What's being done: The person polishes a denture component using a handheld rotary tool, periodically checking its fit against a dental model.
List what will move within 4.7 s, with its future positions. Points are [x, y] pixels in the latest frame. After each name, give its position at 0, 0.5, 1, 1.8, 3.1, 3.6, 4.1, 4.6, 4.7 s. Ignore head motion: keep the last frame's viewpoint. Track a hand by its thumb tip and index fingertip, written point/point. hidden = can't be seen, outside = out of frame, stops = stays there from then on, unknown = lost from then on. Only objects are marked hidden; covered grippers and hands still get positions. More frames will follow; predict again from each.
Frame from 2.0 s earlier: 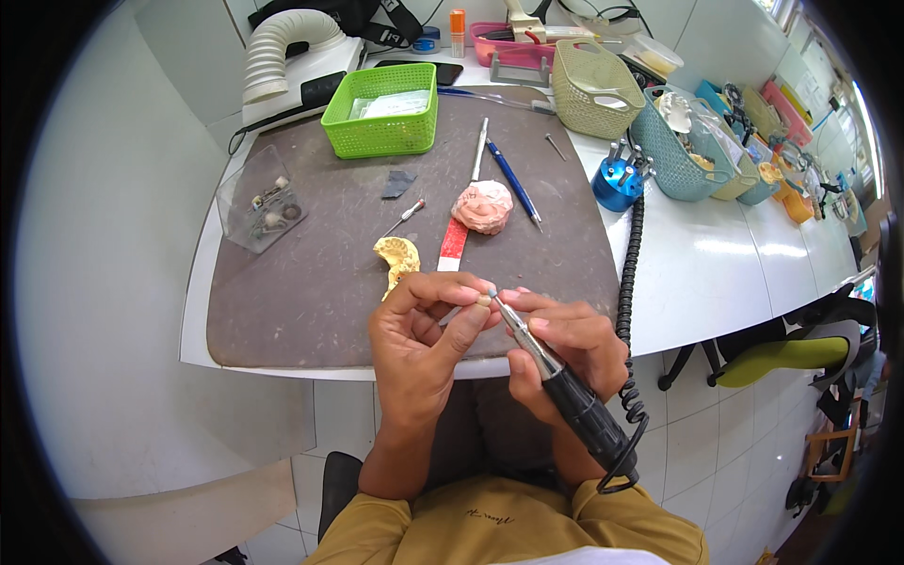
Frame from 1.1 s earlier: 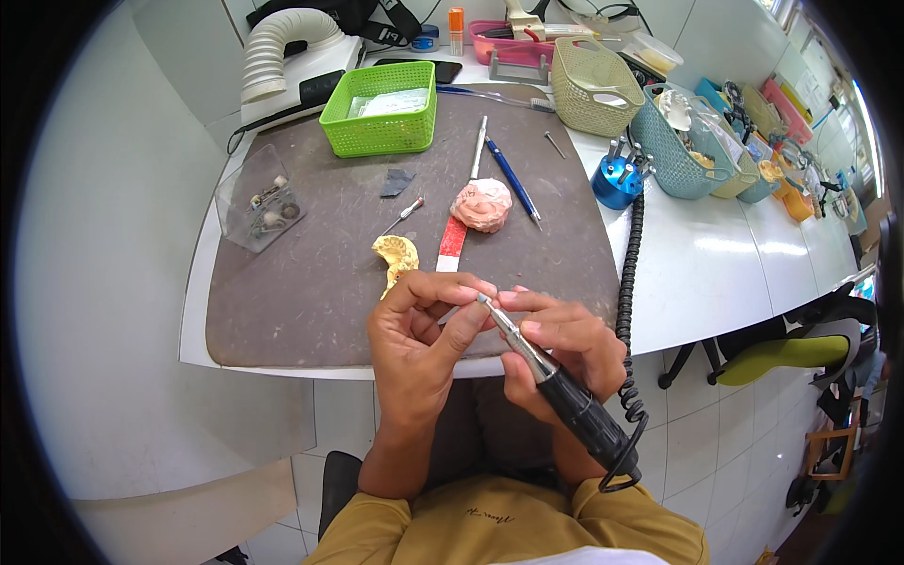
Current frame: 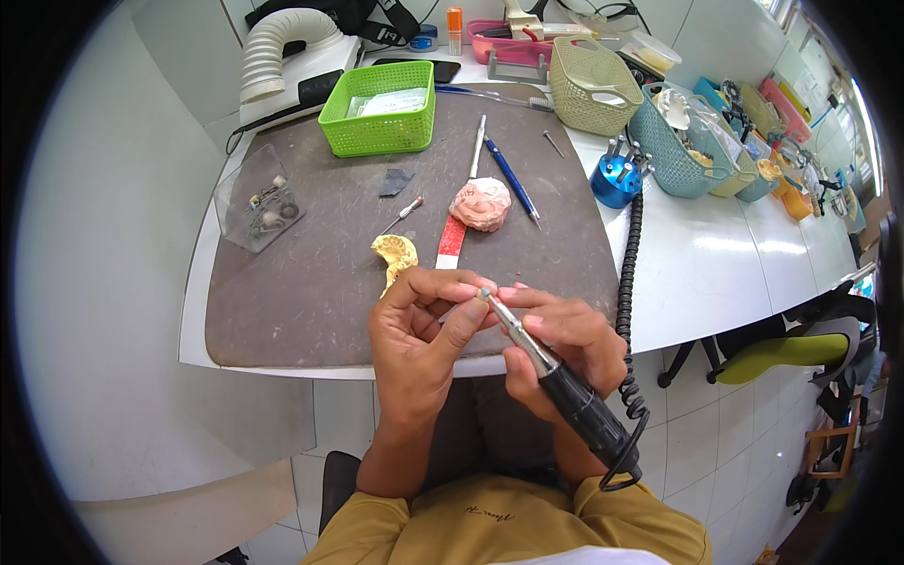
right hand: [494, 347]/[526, 322] [504, 349]/[530, 317] [499, 347]/[528, 315] [502, 349]/[537, 321] [512, 350]/[543, 315] [512, 349]/[547, 321] [506, 352]/[536, 319] [502, 353]/[529, 324] [501, 351]/[528, 322]

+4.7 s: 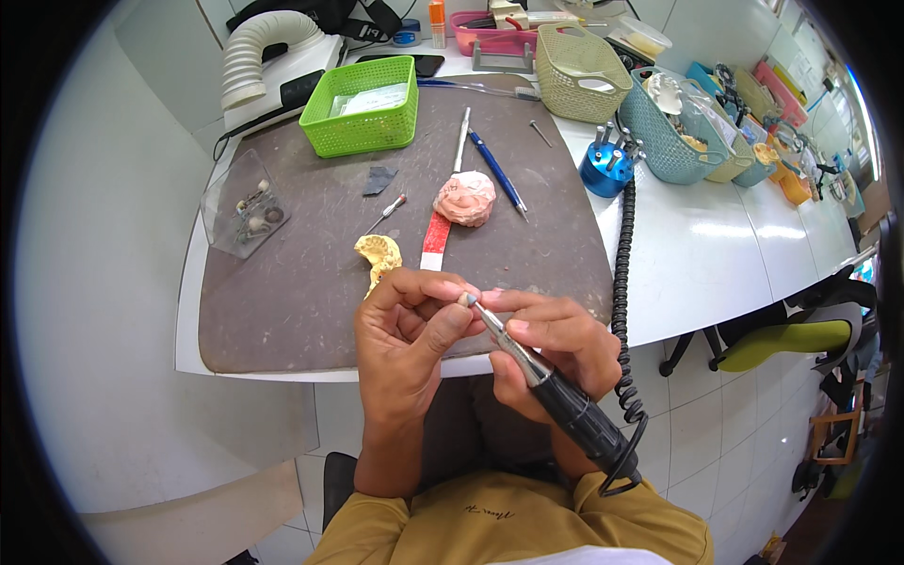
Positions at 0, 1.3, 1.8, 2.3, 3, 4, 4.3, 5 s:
black and silver rotary handpiece: [558, 395] [561, 393] [557, 395] [559, 394] [561, 390] [588, 342] [605, 365] [607, 372]
small ivory denture tooth: [463, 299] [466, 300] [465, 299] [467, 298] [462, 293] [472, 277] [480, 314] [497, 292]
left hand: [460, 310]/[449, 291] [459, 309]/[450, 292] [460, 312]/[448, 298] [457, 306]/[451, 286] [457, 304]/[451, 282] [473, 280]/[465, 266] [484, 319]/[475, 304] [492, 297]/[486, 280]
right hand: [490, 351]/[516, 321] [493, 346]/[518, 319] [487, 351]/[515, 322] [490, 347]/[518, 317] [494, 346]/[522, 313] [527, 283]/[538, 253] [530, 336]/[548, 305] [521, 331]/[553, 298]

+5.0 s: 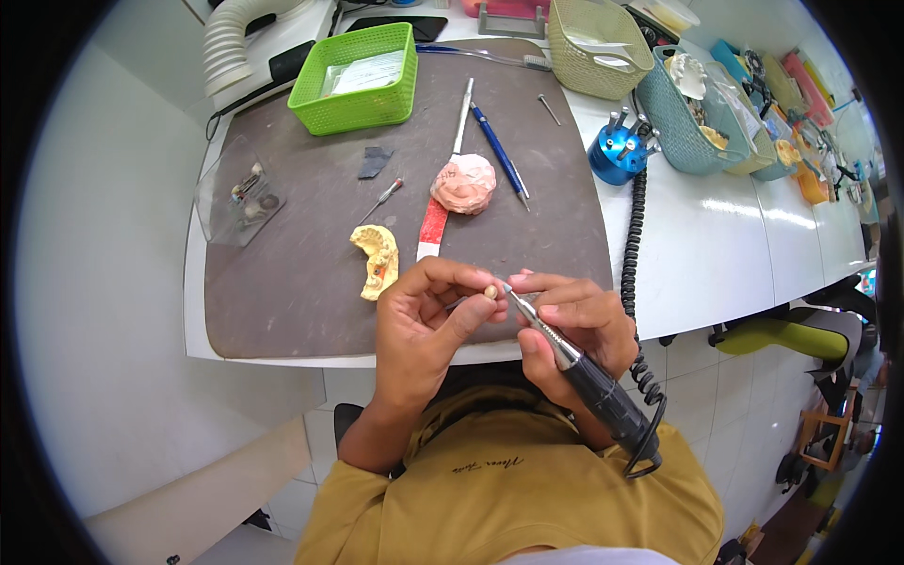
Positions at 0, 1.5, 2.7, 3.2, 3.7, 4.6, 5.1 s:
black and silver rotary handpiece: [590, 381] [575, 391] stops
left hand: [485, 298]/[480, 280] [488, 316]/[482, 297] [486, 313]/[478, 294] [482, 311]/[477, 293] [482, 311]/[477, 293] [479, 306]/[473, 294] [480, 309]/[472, 300]
right hand: [512, 331]/[545, 306] [502, 352]/[532, 325] [494, 350]/[524, 320] [494, 343]/[526, 318] [493, 345]/[523, 318] [496, 343]/[528, 318] [494, 344]/[523, 323]

